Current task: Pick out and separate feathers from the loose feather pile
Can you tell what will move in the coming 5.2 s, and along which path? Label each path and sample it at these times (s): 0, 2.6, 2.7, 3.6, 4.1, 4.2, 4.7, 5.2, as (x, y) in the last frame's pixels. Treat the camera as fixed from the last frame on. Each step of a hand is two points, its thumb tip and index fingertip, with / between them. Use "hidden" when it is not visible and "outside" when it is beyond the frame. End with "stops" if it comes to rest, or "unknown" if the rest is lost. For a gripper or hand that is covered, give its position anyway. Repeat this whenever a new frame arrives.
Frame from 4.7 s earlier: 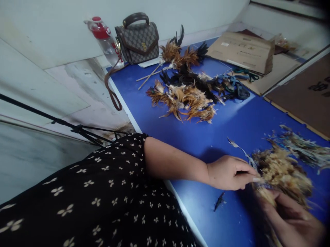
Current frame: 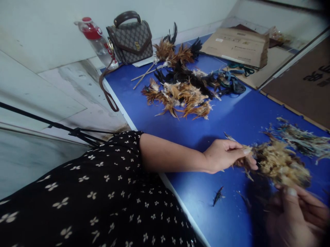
small bunch of brown feathers: (245, 158) (244, 169) (245, 171) (249, 172) (249, 175) (248, 176) (240, 184) (237, 183)
left hand: (260, 151)/(253, 160) (263, 165)/(248, 164) (265, 168)/(250, 166) (265, 172)/(249, 175) (265, 180)/(247, 180) (268, 181)/(249, 181) (269, 186)/(252, 185) (271, 185)/(253, 184)

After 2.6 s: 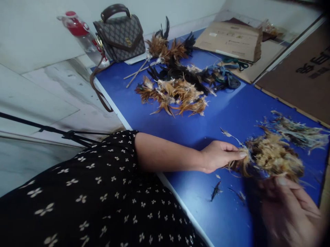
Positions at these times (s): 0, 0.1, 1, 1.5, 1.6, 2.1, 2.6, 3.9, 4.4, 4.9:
small bunch of brown feathers: (240, 163) (241, 165) (245, 166) (245, 168) (244, 169) (237, 178) (233, 177) (230, 184) (233, 180) (247, 175)
left hand: (259, 158)/(245, 158) (260, 161)/(246, 160) (260, 165)/(246, 169) (261, 173)/(243, 173) (263, 173)/(245, 174) (265, 178)/(248, 178) (267, 177)/(249, 178) (259, 199)/(248, 187) (268, 185)/(250, 179) (271, 180)/(258, 174)

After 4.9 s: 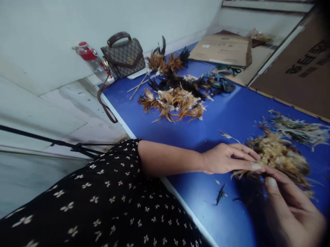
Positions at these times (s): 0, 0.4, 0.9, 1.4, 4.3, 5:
small bunch of brown feathers: (249, 174) (252, 176) (243, 149) (241, 157) (235, 195) (230, 193)
left hand: (269, 176)/(259, 172) (270, 185)/(255, 176) (247, 131)/(239, 135) (253, 144)/(245, 147) (260, 216)/(248, 204) (240, 213)/(250, 204)
right hand: (262, 181)/(264, 169) (247, 179)/(237, 175) unknown

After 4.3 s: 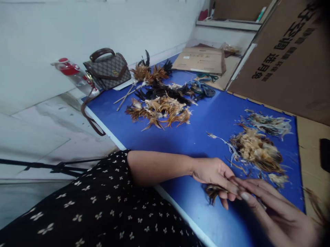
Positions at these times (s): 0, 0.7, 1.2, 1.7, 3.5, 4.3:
small bunch of brown feathers: (223, 190) (217, 188) (223, 177) (224, 172) (237, 185) (229, 165)
left hand: (241, 203)/(234, 196) (226, 205)/(234, 196) (242, 181)/(239, 176) (249, 172)/(239, 171) (235, 185)/(233, 187) (226, 168)/(225, 172)
right hand: (247, 200)/(244, 183) (235, 157)/(232, 157) unknown

